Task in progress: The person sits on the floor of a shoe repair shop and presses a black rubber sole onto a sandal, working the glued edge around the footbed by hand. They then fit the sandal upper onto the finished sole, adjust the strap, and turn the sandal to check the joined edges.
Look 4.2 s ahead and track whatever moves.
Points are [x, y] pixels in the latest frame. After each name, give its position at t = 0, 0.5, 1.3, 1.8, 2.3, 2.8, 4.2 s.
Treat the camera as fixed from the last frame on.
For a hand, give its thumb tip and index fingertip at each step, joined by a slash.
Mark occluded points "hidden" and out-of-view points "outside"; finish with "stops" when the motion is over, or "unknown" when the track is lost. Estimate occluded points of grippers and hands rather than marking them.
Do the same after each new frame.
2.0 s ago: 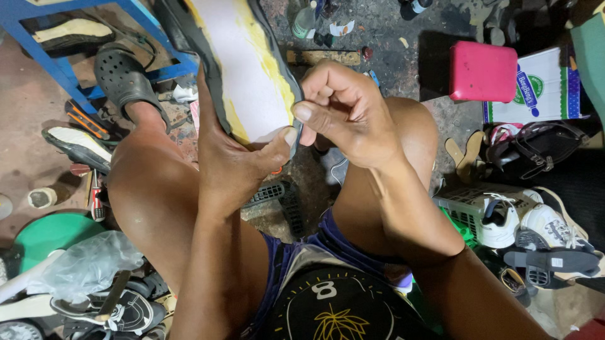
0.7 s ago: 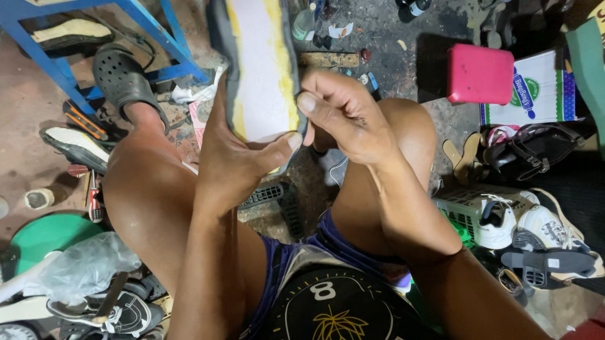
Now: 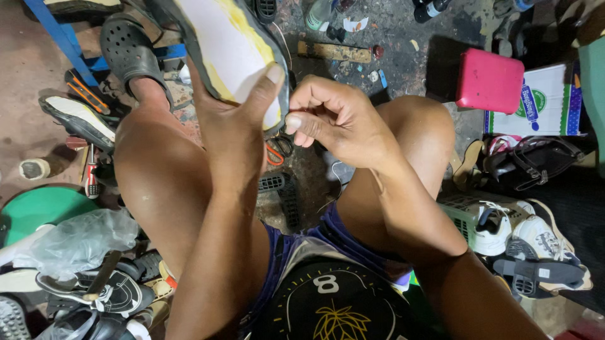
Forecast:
black sandal with white, yellow-glued underside: [230, 49] [224, 47] [316, 60] [321, 150] [309, 163] [300, 184] [315, 165]
left hand: [272, 74]/[225, 34] [270, 68]/[215, 36] [312, 158]/[300, 160] [324, 105]/[316, 89] [296, 115]/[284, 112] [283, 132]/[273, 119] [291, 123]/[289, 106]
right hand: [291, 119]/[294, 118] [287, 114]/[290, 121] [371, 62]/[378, 53] [345, 103]/[343, 93] [313, 124]/[317, 118] [299, 129]/[296, 127] [299, 132]/[309, 109]

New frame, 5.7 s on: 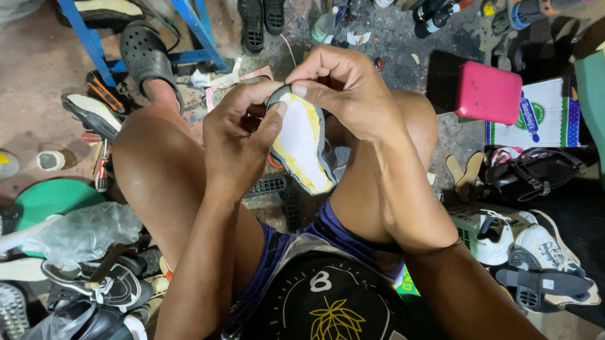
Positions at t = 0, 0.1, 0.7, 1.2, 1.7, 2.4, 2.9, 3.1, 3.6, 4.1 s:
black sandal with white, yellow-glued underside: [300, 139] [300, 138] [304, 143] [307, 140] [300, 118] [275, 117] [283, 130] [283, 134] [282, 146] [286, 152]
left hand: [283, 108]/[283, 89] [283, 109]/[283, 89] [275, 104]/[277, 95] [263, 94]/[268, 86] [274, 104]/[258, 77] [263, 91]/[253, 79] [275, 105]/[262, 88] [276, 106]/[264, 91] [267, 96]/[259, 94] [267, 104]/[261, 100]
right hand: [297, 88]/[296, 86] [297, 89]/[298, 85] [299, 83]/[288, 86] [303, 88]/[293, 77] [306, 82]/[302, 72] [288, 92]/[275, 80] [297, 97]/[291, 92] [288, 103]/[286, 93] [279, 109]/[282, 100] [282, 110]/[284, 108]

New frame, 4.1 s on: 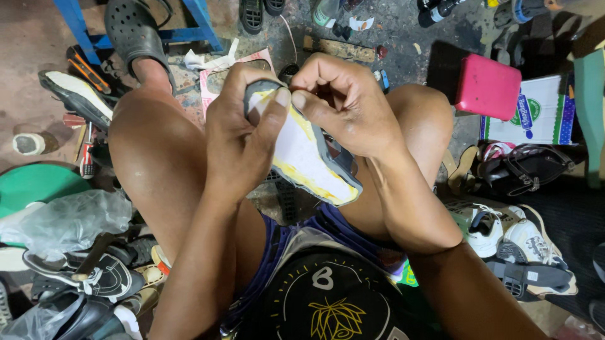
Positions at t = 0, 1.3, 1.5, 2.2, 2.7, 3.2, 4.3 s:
black sandal with white, yellow-glued underside: [300, 148] [281, 119] [283, 118] [279, 114] [280, 109] [265, 107] [280, 128]
left hand: [282, 96]/[275, 90] [262, 71]/[252, 74] [282, 86]/[259, 73] [271, 82]/[252, 74] [281, 89]/[260, 64] [267, 89]/[253, 64] [284, 109]/[269, 89]
right hand: [295, 102]/[299, 100] [295, 92]/[301, 86] [302, 91]/[300, 81] [309, 87]/[299, 80] [296, 85]/[299, 77] [288, 105]/[289, 86] [299, 117]/[315, 98]

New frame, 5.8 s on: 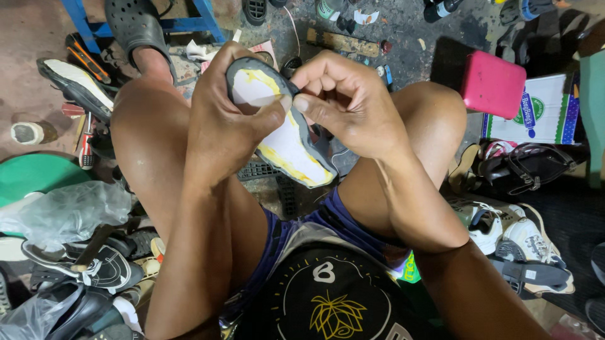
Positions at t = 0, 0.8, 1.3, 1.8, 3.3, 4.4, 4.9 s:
black sandal with white, yellow-glued underside: [279, 126] [294, 137] [295, 145] [281, 125] [270, 104] [322, 61] [395, 34]
left hand: [286, 103]/[263, 77] [302, 115]/[284, 68] [307, 129]/[293, 69] [287, 107]/[259, 38] [270, 82]/[229, 33] [280, 42]/outside [390, 40]/outside
right hand: [298, 104]/[296, 91] [304, 99]/[308, 96] [305, 89]/[302, 89] [306, 107]/[306, 98] [295, 104]/[296, 97] [344, 80]/[353, 84] [405, 37]/[423, 28]

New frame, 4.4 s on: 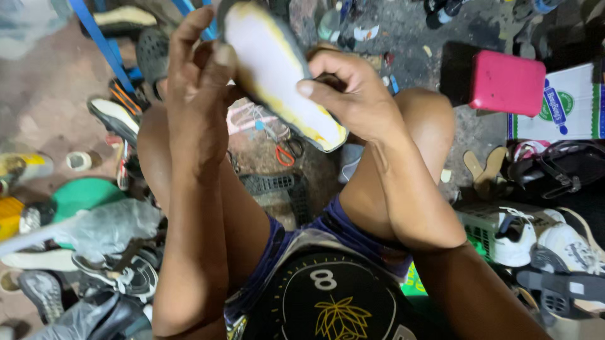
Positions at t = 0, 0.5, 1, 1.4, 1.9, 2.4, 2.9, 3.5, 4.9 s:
black sandal with white, yellow-glued underside: [280, 76] [331, 46] [324, 85] [297, 78] [283, 75] [292, 75] [293, 80] [288, 80] [296, 83]
left hand: [230, 64]/[207, 32] [323, 52]/[310, 2] [297, 76]/[288, 40] [271, 64]/[251, 35] [254, 60]/[235, 36] [266, 69]/[257, 58] [271, 69]/[246, 43] [254, 64]/[244, 40] [274, 78]/[258, 53]
right hand: [301, 90]/[312, 93] [343, 47]/[359, 38] [328, 65]/[340, 41] [299, 70]/[311, 48] [286, 68]/[302, 44] [280, 64]/[300, 33] [286, 62]/[305, 34] [280, 56]/[299, 39] [292, 63]/[302, 47]

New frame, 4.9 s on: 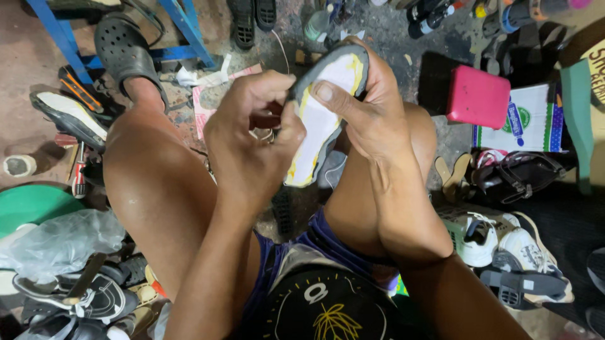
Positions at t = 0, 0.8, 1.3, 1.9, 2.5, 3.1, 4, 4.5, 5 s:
black sandal with white, yellow-glued underside: [320, 113] [338, 110] [331, 123] [327, 117] [334, 120] [332, 119] [328, 129] [327, 134] [352, 131]
left hand: [296, 107]/[283, 80] [322, 114]/[312, 88] [308, 115]/[307, 101] [287, 87]/[292, 87] [311, 101]/[310, 89] [295, 110]/[296, 97] [306, 120]/[298, 87] [308, 115]/[302, 104] [297, 93]/[310, 92]
right hand: [317, 91]/[326, 73] [329, 105]/[352, 68] [337, 86]/[335, 68] [319, 96]/[333, 68] [327, 84]/[339, 64] [324, 94]/[341, 60] [318, 94]/[327, 74] [355, 64]/[328, 92] [374, 51]/[366, 75]

